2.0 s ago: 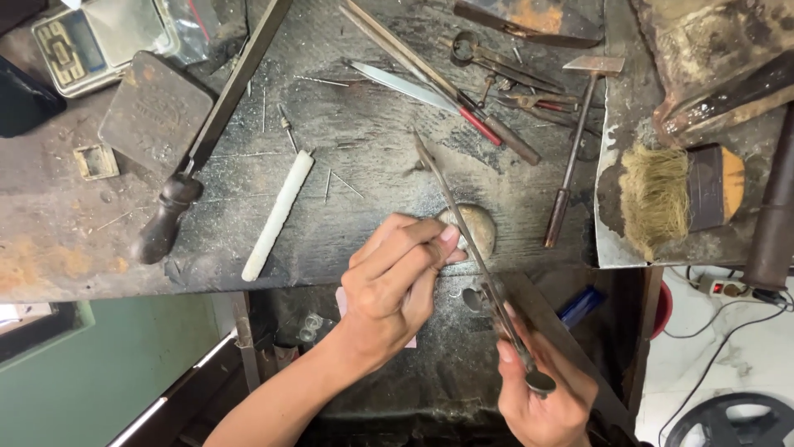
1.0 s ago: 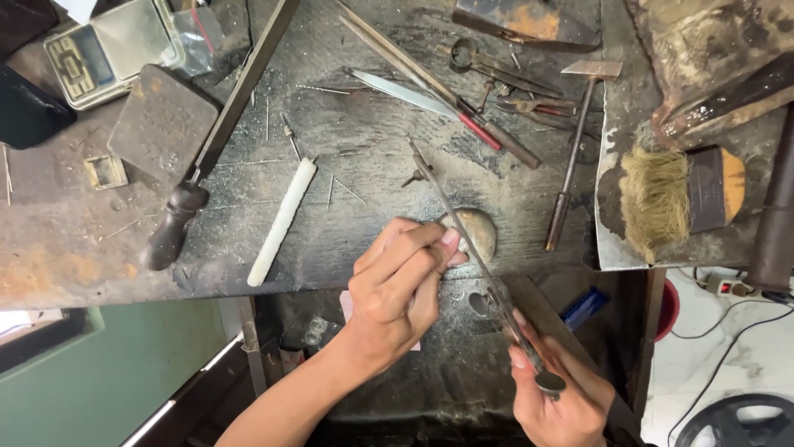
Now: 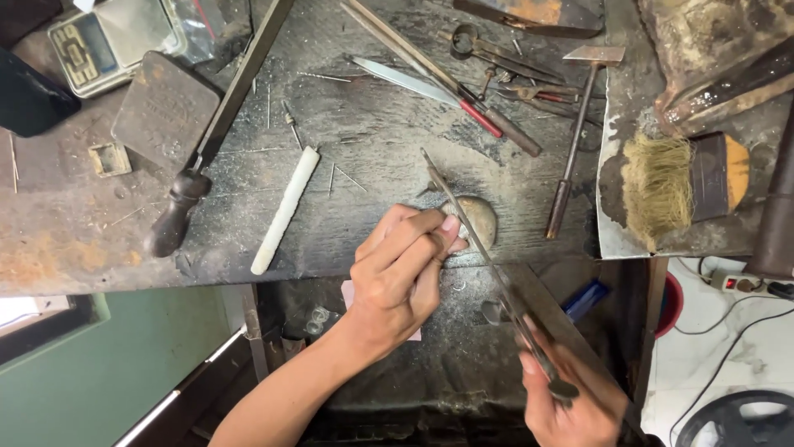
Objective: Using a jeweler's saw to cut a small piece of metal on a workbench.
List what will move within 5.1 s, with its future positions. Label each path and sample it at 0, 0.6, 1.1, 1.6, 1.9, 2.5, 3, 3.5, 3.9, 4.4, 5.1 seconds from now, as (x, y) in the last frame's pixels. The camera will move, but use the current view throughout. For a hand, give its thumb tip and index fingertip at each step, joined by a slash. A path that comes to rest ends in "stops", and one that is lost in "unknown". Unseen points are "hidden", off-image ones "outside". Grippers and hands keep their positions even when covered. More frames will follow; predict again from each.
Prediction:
jeweler's saw: (495, 279) (481, 258) (495, 276) (466, 231) (469, 236) (483, 261) (522, 254) (506, 251) (511, 245) (513, 241) (511, 237)
left hand: (450, 230)/(454, 236) (450, 229)/(454, 237) (453, 230)/(454, 237) (450, 230)/(452, 240) (450, 230)/(454, 236) (452, 230)/(455, 238) (459, 236)/(449, 239) (467, 239)/(465, 235) (469, 239)/(468, 232) (472, 238)/(471, 232) (469, 238)/(466, 239)
right hand: (523, 346)/(524, 329) (514, 337)/(516, 312) (532, 353)/(524, 333) (509, 331)/(507, 300) (510, 334)/(509, 306) (527, 349)/(515, 324) (543, 350)/(540, 327) (517, 350)/(516, 324) (515, 344)/(513, 319) (511, 340)/(512, 320) (507, 341)/(504, 318)

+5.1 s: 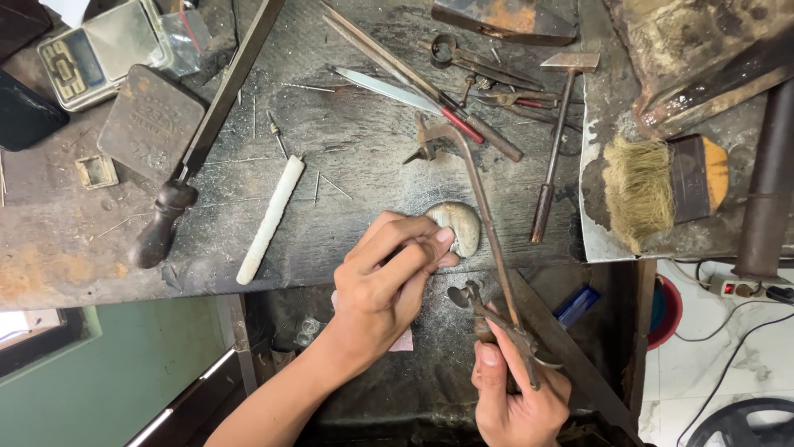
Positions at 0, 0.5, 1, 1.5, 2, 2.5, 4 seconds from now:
jeweler's saw: (494, 243) (496, 259) (506, 292) (499, 265) (478, 223) (495, 276) (489, 255)
right hand: (491, 348)/(489, 325) (493, 356)/(491, 338) (506, 378)/(502, 357) (508, 365)/(500, 342) (487, 344)/(487, 315) (501, 372)/(498, 341) (497, 351)/(495, 326)

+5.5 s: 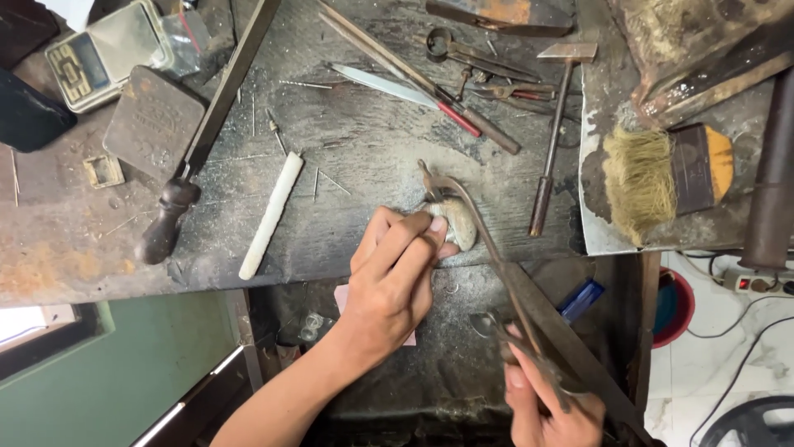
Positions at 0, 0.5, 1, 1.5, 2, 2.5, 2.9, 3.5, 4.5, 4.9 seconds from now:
jeweler's saw: (506, 282) (495, 265) (480, 232) (497, 278) (502, 275) (484, 238) (482, 238) (508, 283) (492, 259) (494, 263)
right hand: (513, 358)/(504, 334) (509, 353)/(503, 324) (497, 336)/(494, 307) (513, 362)/(503, 330) (519, 360)/(509, 332) (501, 346)/(497, 315) (498, 343)/(493, 313) (515, 366)/(510, 340) (500, 351)/(499, 321) (505, 354)/(500, 325)

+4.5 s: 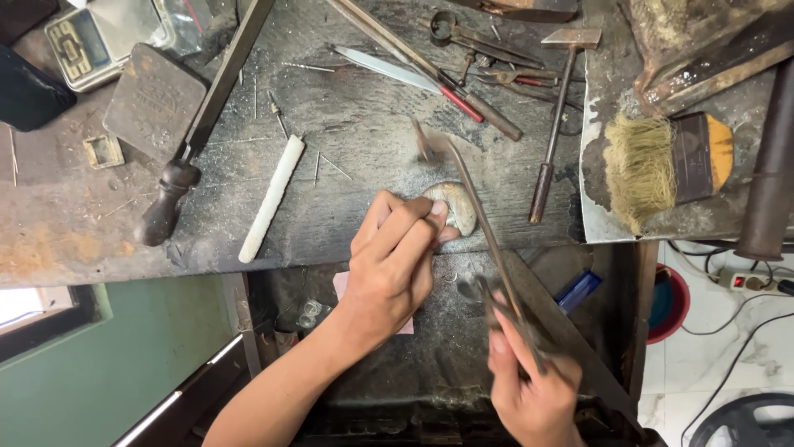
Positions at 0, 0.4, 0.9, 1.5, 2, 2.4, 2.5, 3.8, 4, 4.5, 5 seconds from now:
jeweler's saw: (493, 246) (495, 250) (508, 269) (489, 226) (568, 240) (615, 147) (624, 143) (650, 162) (648, 163) (637, 161) (638, 161)
small silver ring: hidden hidden hidden hidden hidden (442, 272) (448, 277) (476, 277) (474, 280) stops
left hand: (445, 220)/(442, 224) (447, 223)/(442, 226) (445, 222)/(444, 220) (448, 223)/(444, 225) (446, 225)/(438, 230) (445, 284)/(438, 258) (450, 289)/(445, 264) (476, 290)/(478, 260) (476, 296)/(472, 262) (475, 290)/(464, 237) (471, 292)/(469, 263)
right hand: (498, 337)/(498, 308) (503, 339)/(500, 311) (512, 353)/(507, 329) (501, 328)/(495, 301) (527, 356)/(538, 317) (488, 302)/(530, 253) (479, 294)/(528, 240) (488, 282)/(541, 242) (488, 283)/(538, 243) stops

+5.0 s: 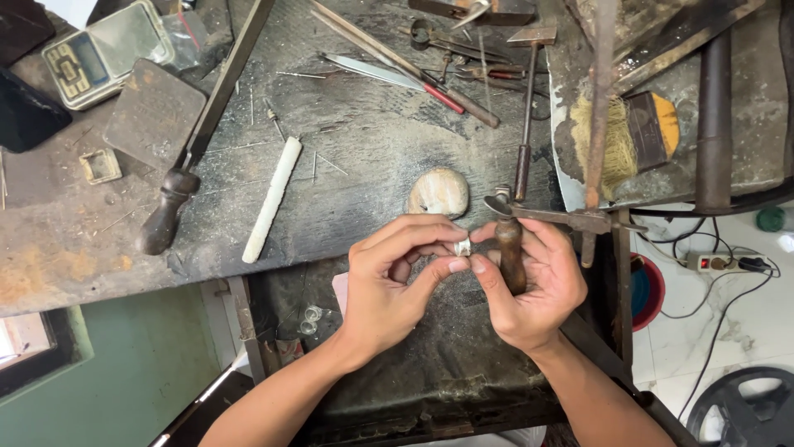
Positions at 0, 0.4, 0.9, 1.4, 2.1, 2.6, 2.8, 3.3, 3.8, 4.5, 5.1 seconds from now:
jeweler's saw: (595, 130) (578, 128) (489, 186) (400, 222) (381, 224) (473, 173) (496, 162) (520, 142) (498, 206) (492, 236) (480, 197)
small silver ring: (463, 248) (373, 212) (371, 211) (371, 211) (371, 211) (371, 211) (384, 219) (439, 206) (441, 199) hidden hidden
white wax stick: (272, 200) (272, 200) (278, 181) (400, 235) (347, 236) (261, 193) (255, 178) stops
left hand: (466, 260)/(461, 233) (371, 222)/(375, 196) (279, 186)/(274, 156) (391, 240)/(399, 218) (341, 214)/(354, 189) (344, 206)/(334, 179) (386, 216)/(390, 204) (447, 210)/(442, 201) (437, 204)/(437, 201) (439, 200)/(437, 194) (431, 204)/(439, 190)
right hand: (475, 254)/(517, 216) (476, 257)/(513, 227) (470, 286)/(482, 255) (445, 295)/(461, 264) (432, 289)/(445, 261) (462, 272)/(475, 246) (476, 262)/(490, 243) (487, 254)/(498, 234) (487, 309)/(488, 284) (484, 330)/(483, 313) (476, 306)/(476, 279)

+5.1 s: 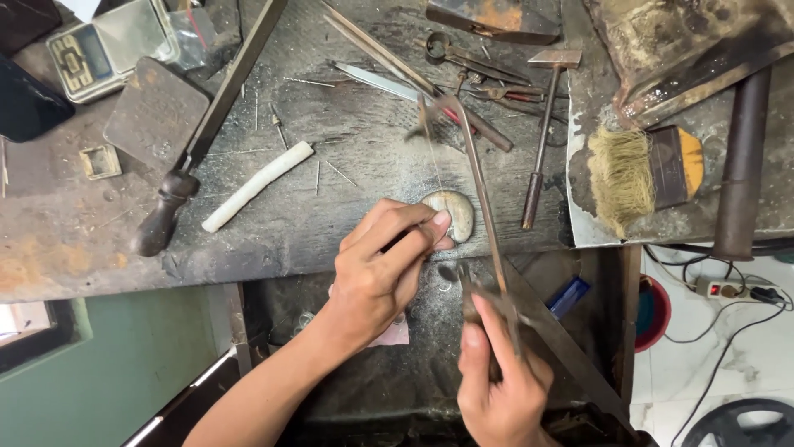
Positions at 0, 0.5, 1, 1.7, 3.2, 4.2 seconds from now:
jeweler's saw: (488, 223) (493, 262) (509, 276) (490, 247) (486, 218) (499, 268)
right hand: (474, 337)/(477, 308) (485, 364)/(486, 338) (491, 375)/(492, 350) (480, 354)/(484, 324) (475, 339)/(480, 307) (483, 367)/(485, 338)

